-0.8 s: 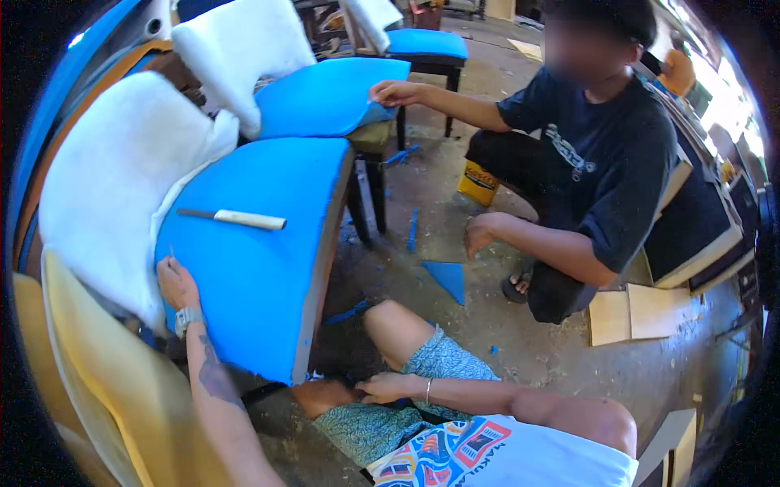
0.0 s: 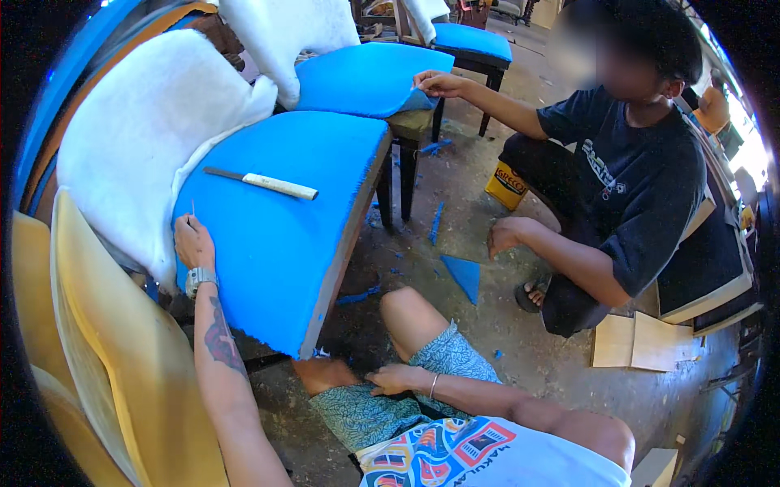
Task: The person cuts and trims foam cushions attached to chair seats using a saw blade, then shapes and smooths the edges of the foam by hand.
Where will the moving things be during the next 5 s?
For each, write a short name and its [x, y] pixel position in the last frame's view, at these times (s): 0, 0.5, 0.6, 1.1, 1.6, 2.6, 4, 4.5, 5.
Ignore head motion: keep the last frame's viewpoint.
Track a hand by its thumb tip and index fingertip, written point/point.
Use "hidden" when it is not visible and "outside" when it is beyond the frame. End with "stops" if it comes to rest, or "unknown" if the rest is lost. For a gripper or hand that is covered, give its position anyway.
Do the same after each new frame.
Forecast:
right hand: [373, 394]/[375, 379] [374, 395]/[375, 379] [374, 395]/[374, 379] [372, 395]/[375, 380] [372, 394]/[373, 380] [373, 395]/[375, 380] [373, 393]/[375, 380] [364, 390]/[363, 380] [376, 90]/[373, 89]

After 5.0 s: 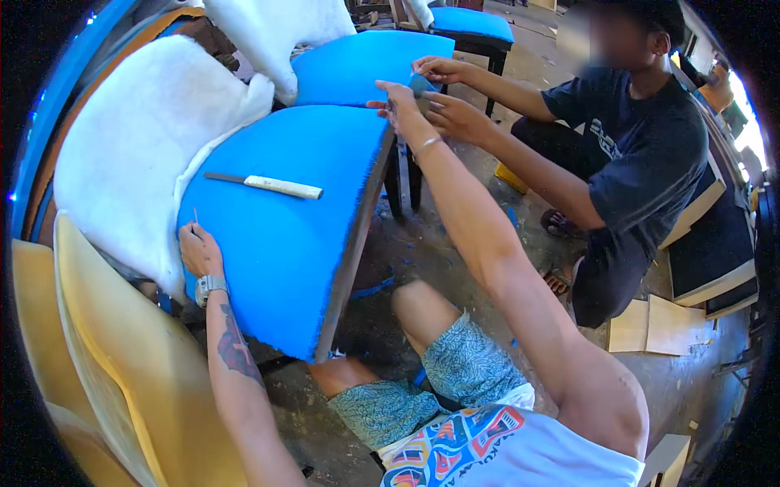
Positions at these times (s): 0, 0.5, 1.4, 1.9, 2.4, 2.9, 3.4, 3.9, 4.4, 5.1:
right hand: [376, 80]/[373, 79] [349, 92]/[348, 96] [423, 37]/[420, 37] outside outside outside outside outside [360, 293]/[335, 266] [439, 339]/[437, 326]

